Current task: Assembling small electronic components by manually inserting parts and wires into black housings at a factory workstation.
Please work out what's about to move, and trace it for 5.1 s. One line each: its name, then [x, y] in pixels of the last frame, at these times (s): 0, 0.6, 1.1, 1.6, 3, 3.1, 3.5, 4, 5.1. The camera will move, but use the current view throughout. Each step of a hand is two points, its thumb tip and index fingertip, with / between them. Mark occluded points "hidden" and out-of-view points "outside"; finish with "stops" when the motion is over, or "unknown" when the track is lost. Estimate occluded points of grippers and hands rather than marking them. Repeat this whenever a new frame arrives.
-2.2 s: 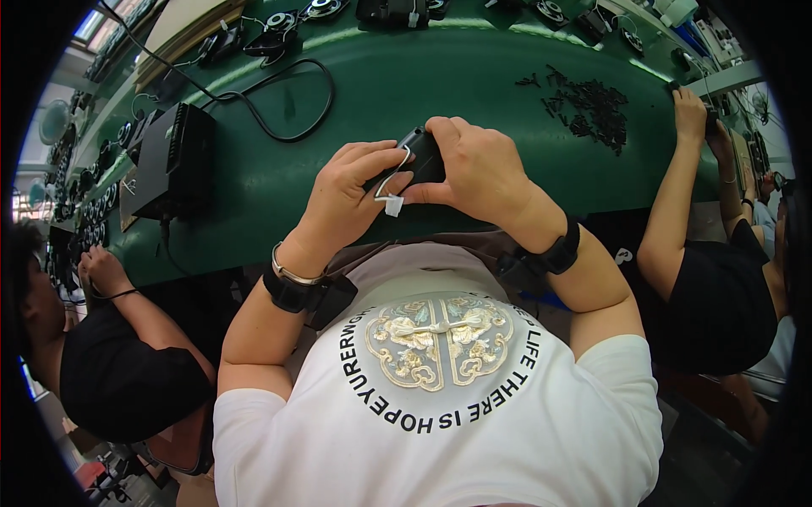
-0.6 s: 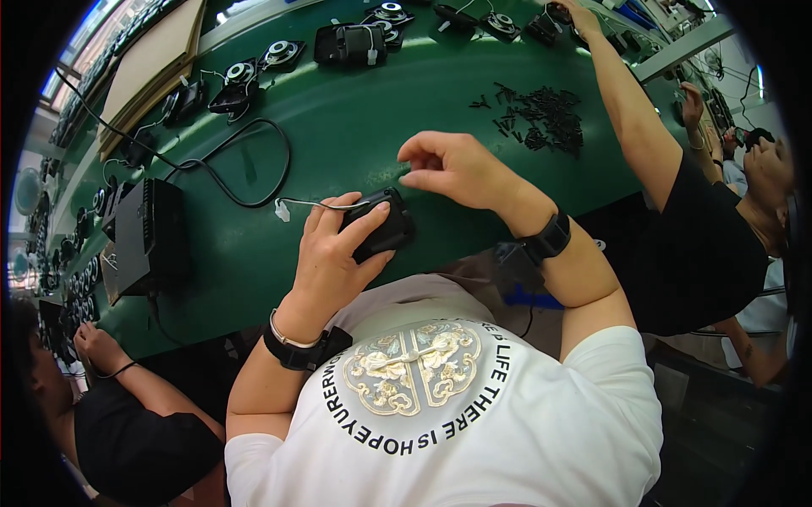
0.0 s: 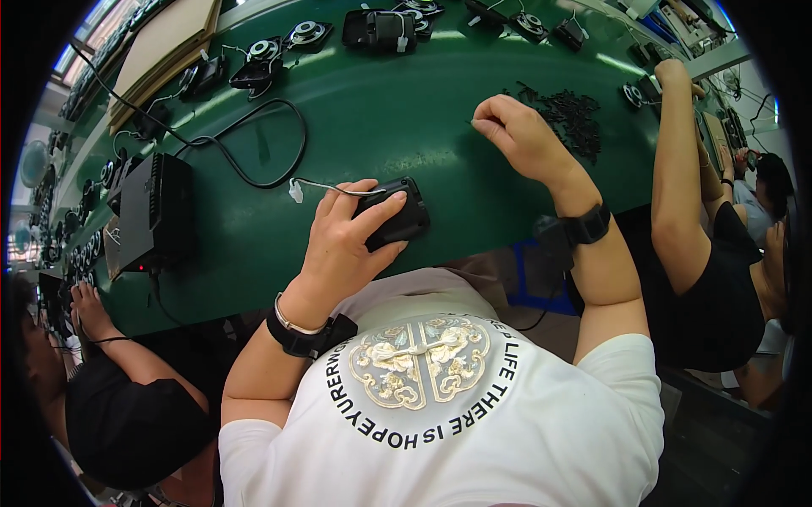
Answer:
black speaker housing with white wire: [393, 213] [394, 206] [396, 211] [394, 218] [391, 219] [394, 215] [389, 225] [396, 220] [382, 89]
left hand: [392, 244]/[401, 198] [391, 241]/[400, 197] [396, 241]/[405, 196] [389, 248]/[397, 206] [387, 250]/[396, 207] [391, 248]/[398, 205] [386, 256]/[390, 220] [380, 260]/[383, 227] [389, 118]/[397, 66]
right hand: [482, 120]/[485, 118] [424, 223]/[432, 219] [511, 93]/[516, 89] [483, 126]/[481, 124] [496, 94]/[507, 90] [496, 94]/[506, 91] [357, 211]/[358, 203] [347, 212]/[344, 208] [534, 146]/[530, 135]

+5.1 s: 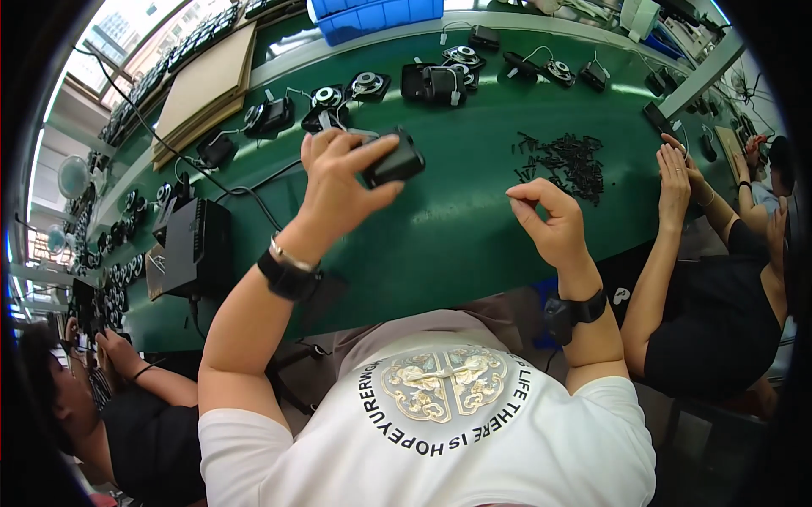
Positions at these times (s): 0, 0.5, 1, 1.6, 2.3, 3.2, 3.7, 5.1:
black speaker housing with white wire: [391, 157] [396, 40] [409, 45] [405, 45] [405, 45] hidden hidden hidden
black speaker housing with white wire: [433, 84] [433, 84] [433, 84] [433, 84] [463, 71] [384, 252] [409, 234] [414, 252]
round speaker on black plate: [459, 74] [459, 74] [459, 74] [459, 74] [493, 52] [410, 273] [396, 273] hidden
left hand: [393, 189]/[395, 145] [411, 42]/[392, 27] [417, 48]/[400, 35] [441, 57]/[442, 41] [455, 88]/[466, 76] [362, 232]/[372, 237] [367, 221]/[363, 218] [392, 288]/[384, 223]
right hand: [515, 204]/[511, 195] [556, 139]/[553, 130] [506, 51]/[497, 34] [490, 51]/[459, 33] [500, 73]/[497, 28] [420, 291]/[400, 243] [390, 274]/[396, 215] [425, 281]/[398, 232]

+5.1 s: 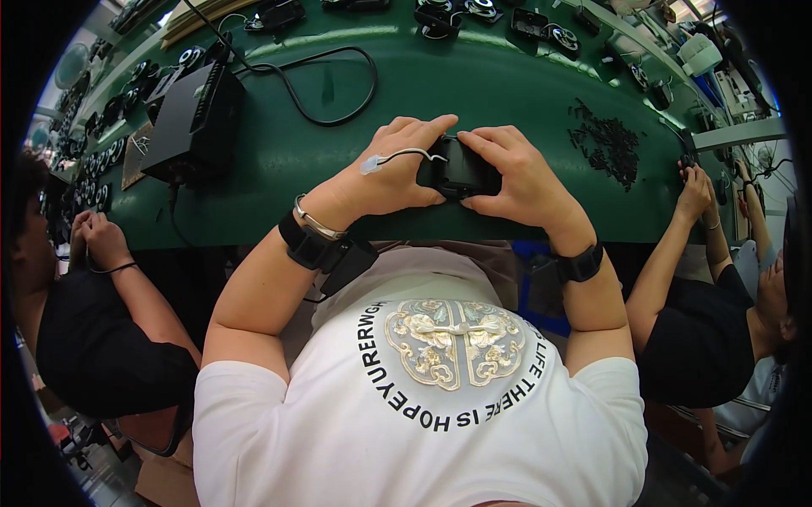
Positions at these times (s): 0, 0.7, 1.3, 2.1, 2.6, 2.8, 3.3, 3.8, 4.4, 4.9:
black speaker housing with white wire: [457, 167] [455, 149] [454, 160] [461, 159] [456, 161] stops
left hand: [434, 196]/[453, 117] [459, 180]/[475, 143] [446, 190]/[469, 148] [451, 189]/[478, 151] [448, 188]/[475, 148] stops
right hand: [475, 197]/[463, 133] [460, 175]/[490, 126] [567, 117]/[572, 118] [601, 138]/[603, 131] [538, 178]/[545, 161] [534, 175]/[535, 164] [476, 134]/[473, 124] [580, 143]/[581, 132] [492, 173]/[494, 171] [499, 170]/[502, 160]

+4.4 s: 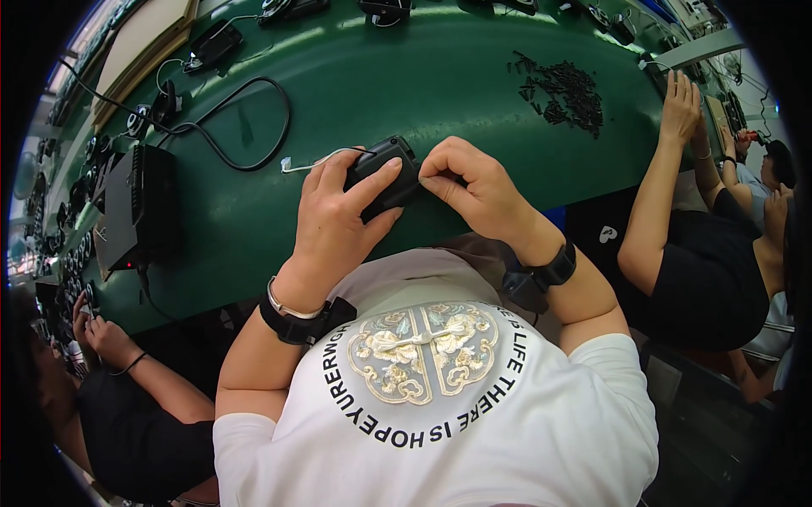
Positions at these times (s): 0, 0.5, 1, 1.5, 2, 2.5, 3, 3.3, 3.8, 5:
black speaker housing with white wire: [382, 177] [382, 175] [387, 180] [373, 181] [381, 181] [385, 179] [374, 192] [366, 200] [372, 187] outside
right hand: [430, 181]/[432, 179] [438, 174]/[438, 162] [522, 93]/[524, 88] [383, 219]/[379, 215] [456, 157]/[458, 140] [532, 99]/[535, 93] [339, 184]/[343, 180] [325, 181]/[332, 172] [359, 155]/[362, 137] [556, 126]/[562, 126]

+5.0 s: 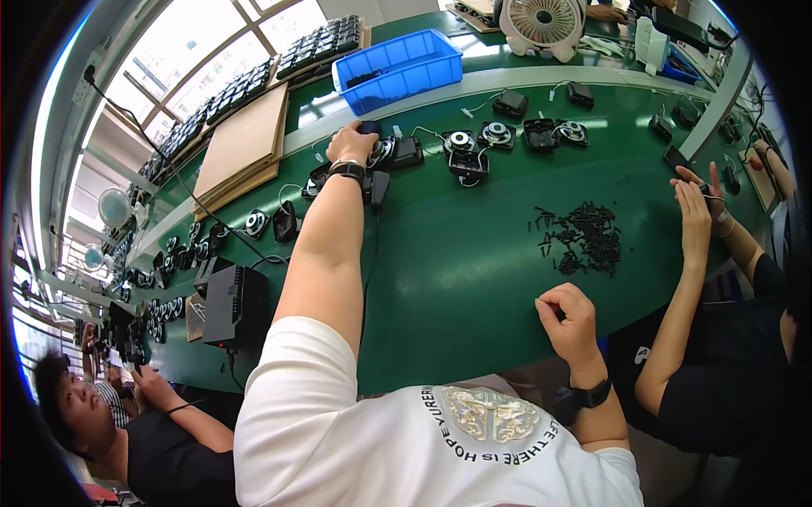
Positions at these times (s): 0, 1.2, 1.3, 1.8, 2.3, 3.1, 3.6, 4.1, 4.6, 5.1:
black speaker housing with white wire: [368, 129] [381, 131] [376, 133] [380, 135] stops
black speaker housing with white wire: [468, 165] [468, 165] [468, 165] [468, 165] [481, 174] [386, 319] [403, 308] [423, 307] [420, 325] [429, 331]
round speaker on black plate: [497, 133] [497, 133] [497, 133] [497, 133] [512, 147] [417, 342] [396, 364] [396, 364] [400, 364] hidden
left hand: [374, 135]/[360, 124] [378, 135]/[376, 128] [370, 134]/[369, 129] [418, 136]/[434, 120] [469, 191]/[483, 171] [369, 302]/[385, 300] [386, 282]/[395, 276] [393, 334]/[388, 315] [388, 335]/[384, 331] [398, 341]/[399, 328]
right hand: [542, 300]/[546, 300] [541, 277]/[544, 276] [537, 206]/[537, 201] [525, 129]/[497, 121] [521, 165]/[498, 128] [427, 360]/[414, 316] [400, 333]/[398, 307] [403, 345]/[405, 329] [413, 359]/[398, 311] [423, 361]/[408, 320]

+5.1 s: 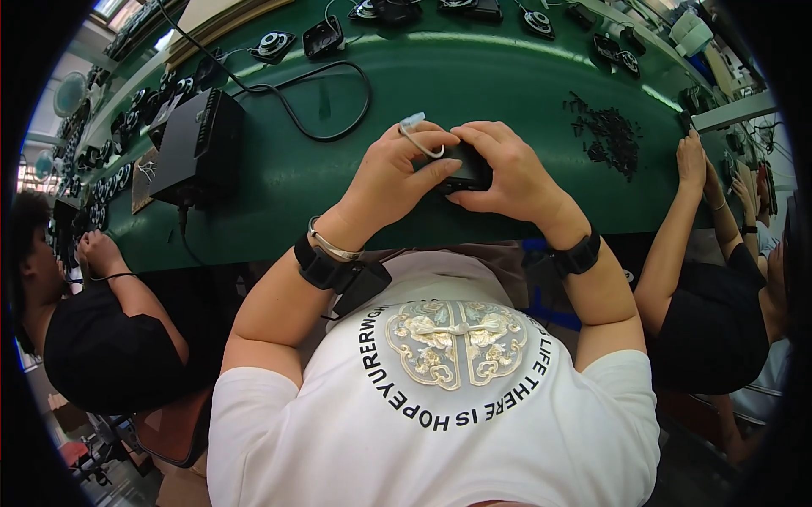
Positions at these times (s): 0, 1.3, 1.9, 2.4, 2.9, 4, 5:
black speaker housing with white wire: [461, 166] [455, 162] [473, 173] [493, 159] [513, 160] [493, 162] [471, 164]
left hand: [445, 153]/[447, 137] [452, 204]/[462, 162] [457, 201]/[476, 160] [476, 189]/[505, 151] [495, 187]/[526, 151] [476, 191]/[507, 156] [457, 192]/[485, 161]
right hand: [461, 196]/[454, 134] [450, 189]/[476, 131] [495, 185]/[463, 129] [593, 116]/[597, 119] [576, 123]/[572, 122] [600, 140]/[602, 131] [500, 182]/[498, 178]

